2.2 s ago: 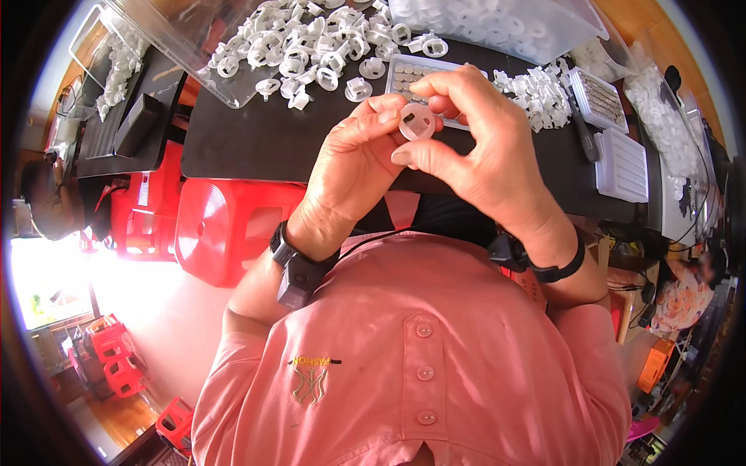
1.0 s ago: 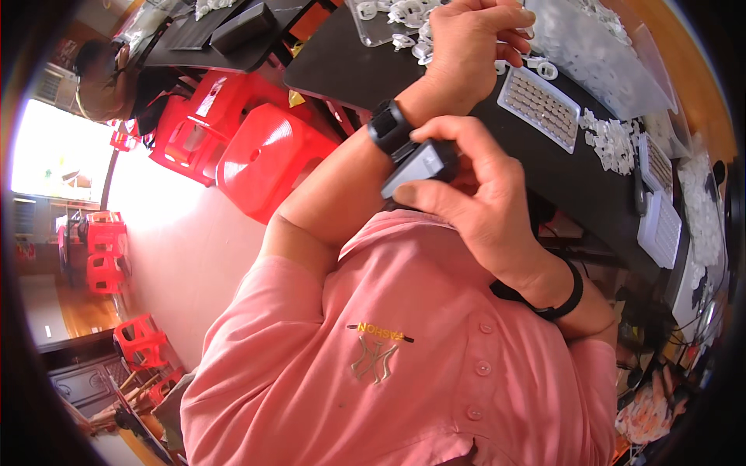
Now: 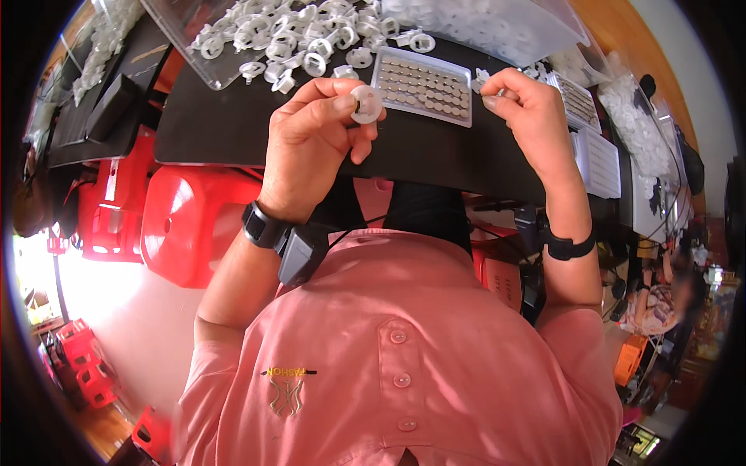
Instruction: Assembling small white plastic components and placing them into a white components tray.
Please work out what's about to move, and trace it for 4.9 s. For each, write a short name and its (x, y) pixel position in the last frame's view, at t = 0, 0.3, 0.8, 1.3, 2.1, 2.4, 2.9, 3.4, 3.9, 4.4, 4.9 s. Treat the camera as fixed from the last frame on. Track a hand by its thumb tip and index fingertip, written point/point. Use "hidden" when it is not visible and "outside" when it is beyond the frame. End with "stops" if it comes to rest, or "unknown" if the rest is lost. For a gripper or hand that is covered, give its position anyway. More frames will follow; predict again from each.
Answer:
round white plastic housing: (365, 104) (383, 120) (383, 114) (377, 113) (386, 118) (388, 120) (390, 123) (377, 117) (379, 114) (380, 109) (373, 107)
silver button cell battery: hidden hidden (435, 101) (379, 110) (390, 117) (392, 120) (385, 119) (378, 118) (380, 117) hidden hidden
silver button cell battery: hidden hidden hidden hidden hidden hidden hidden hidden (463, 105) (383, 108) (376, 108)
left hand: (340, 94)/(359, 90) (365, 111)/(377, 107) (365, 107)/(382, 100) (360, 107)/(378, 98) (371, 107)/(388, 104) (374, 108)/(387, 106) (379, 112)/(392, 110) (357, 103)/(379, 102) (357, 101)/(381, 99) (358, 96)/(382, 95) (356, 99)/(376, 97)
right hand: (491, 100)/(491, 96) (473, 112)/(468, 108) (444, 104)/(448, 100) (387, 115)/(394, 116) (403, 120)/(404, 111) (410, 124)/(405, 123) (394, 125)/(405, 125) (474, 101)/(474, 93) (473, 107)/(470, 99) (397, 111)/(399, 106) (382, 111)/(391, 114)

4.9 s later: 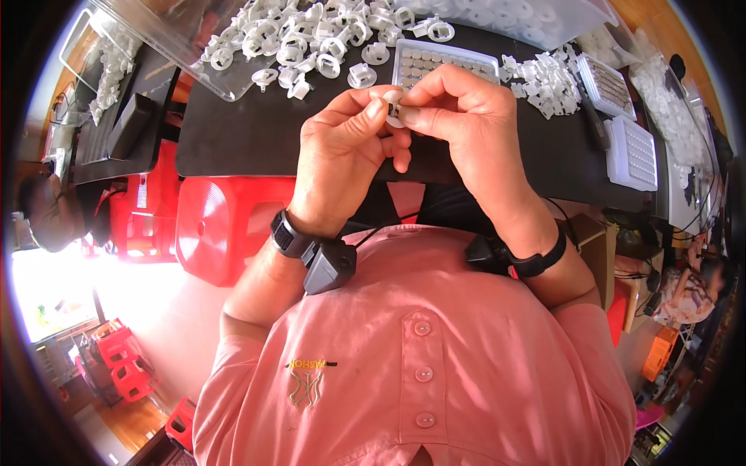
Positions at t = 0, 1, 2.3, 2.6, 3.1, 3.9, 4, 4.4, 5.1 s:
round white plastic housing: (395, 108) (396, 109) (410, 97) (411, 103) (412, 102) (403, 114) (403, 112) (398, 112) (396, 107)
small white plastic cover: hidden hidden hidden hidden hidden (548, 112) (542, 112) (544, 125) (547, 133)
left hand: (375, 100)/(397, 96) (375, 100)/(393, 99) (384, 92)/(405, 83) (393, 107)/(406, 82) (419, 116)/(417, 87) (384, 116)/(399, 88) (382, 115)/(398, 87) (373, 113)/(394, 87) (370, 113)/(394, 85)
right hand: (405, 112)/(414, 115) (409, 111)/(416, 113) (421, 89)/(424, 89) (423, 95)/(427, 93) (424, 105)/(432, 102) (551, 133)/(552, 118) (553, 143)/(552, 129) (556, 138)/(556, 127) (553, 135)/(548, 127)

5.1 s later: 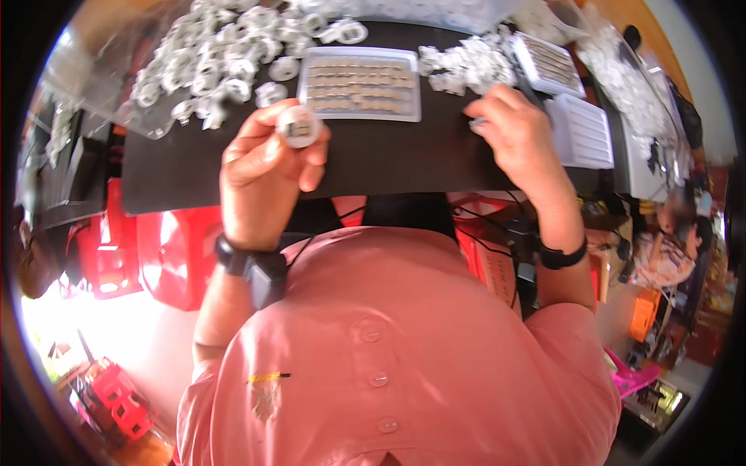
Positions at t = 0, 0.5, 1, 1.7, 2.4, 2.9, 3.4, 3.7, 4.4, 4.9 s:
round white plastic housing: (298, 126) (299, 118) (300, 118) (308, 126) outside hidden hidden hidden hidden hidden
round white plastic housing: (213, 118) (213, 118) (213, 118) (213, 118) (213, 118) (218, 115) (259, 98) (297, 113) (315, 132) (285, 122)
small white plastic cover: (478, 123) (302, 114) (299, 117) (311, 124) hidden hidden hidden hidden hidden hidden
left hand: (270, 139)/(297, 102) (268, 121)/(299, 104) (276, 118)/(301, 101) (286, 126)/(304, 109) (283, 128)/(305, 96) (230, 123)/(212, 109) (271, 128)/(259, 113) (258, 109)/(273, 87) (279, 122)/(311, 118) (253, 132)/(288, 108)
right hand: (486, 124)/(479, 117) (319, 105)/(315, 105) (306, 109)/(308, 113) (312, 114)/(314, 109) outside (324, 134)/(323, 127) (277, 99)/(276, 89) (313, 100)/(301, 81) (315, 107)/(296, 68) (426, 75)/(424, 66)

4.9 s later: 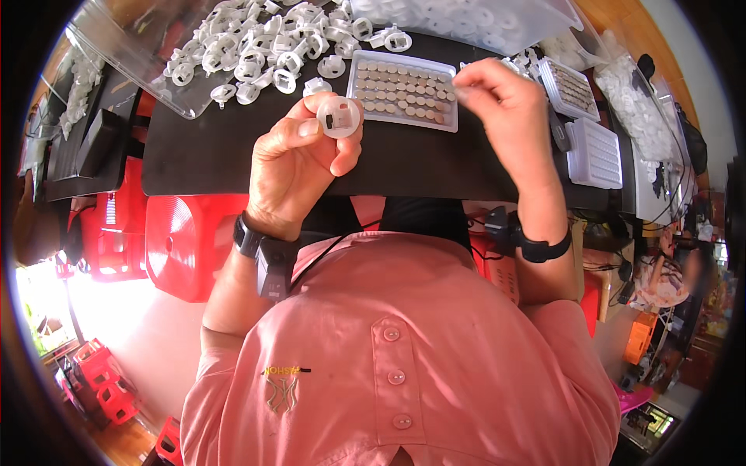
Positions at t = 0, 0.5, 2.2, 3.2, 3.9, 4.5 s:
round white plastic housing: (339, 116) (349, 121) (358, 127) (360, 126) (355, 124) (353, 119)
silver button cell battery: hidden (435, 116) (360, 129) hidden hidden hidden
left hand: (306, 123)/(340, 104) (318, 127)/(349, 107) (333, 126)/(356, 110) (340, 127)/(361, 113) (334, 122)/(355, 107) (329, 118)/(353, 106)
right hand: (465, 89)/(464, 81) (449, 118)/(447, 110) (471, 109)/(471, 104) (380, 123)/(380, 121) (362, 120)/(374, 122) (356, 112)/(362, 115)

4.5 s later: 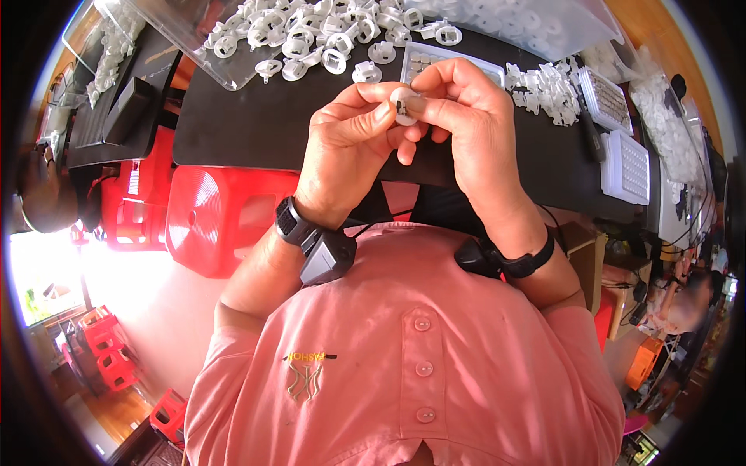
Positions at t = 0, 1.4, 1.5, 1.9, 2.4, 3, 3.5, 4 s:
round white plastic housing: (404, 106) (409, 110) (410, 111) (400, 115) (392, 116) (393, 116) (393, 108) (391, 110)
small white plastic cover: hidden hidden hidden hidden (553, 118) (536, 135) (536, 161) (545, 177)
left hand: (382, 102)/(405, 93) (409, 124)/(416, 92) (410, 125)/(414, 92) (378, 113)/(396, 91) (366, 112)/(392, 90) (364, 111)/(393, 91) (366, 106)/(390, 86) (364, 107)/(390, 83)
right hand: (409, 99)/(415, 102) (425, 116)/(425, 109) (426, 120)/(425, 112) (461, 131)/(462, 116) (554, 135)/(554, 123) (545, 145)/(545, 133) (539, 180)/(543, 165) (549, 178)/(543, 171)

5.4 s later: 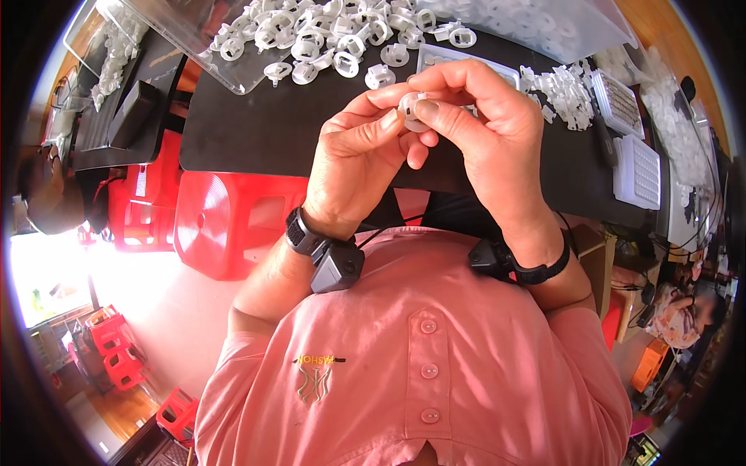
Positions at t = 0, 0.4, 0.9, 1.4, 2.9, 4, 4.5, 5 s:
round white plastic housing: (395, 55) (395, 55) (395, 55) (395, 55) (395, 55) (396, 54) (423, 47) (433, 120)
right hand: (419, 101)/(420, 104) (427, 100)/(433, 106) (431, 103)/(434, 112) (427, 104)/(438, 112) (458, 103)/(453, 92) (413, 45)/(415, 38) (433, 36)/(443, 40) (458, 97)/(459, 107)

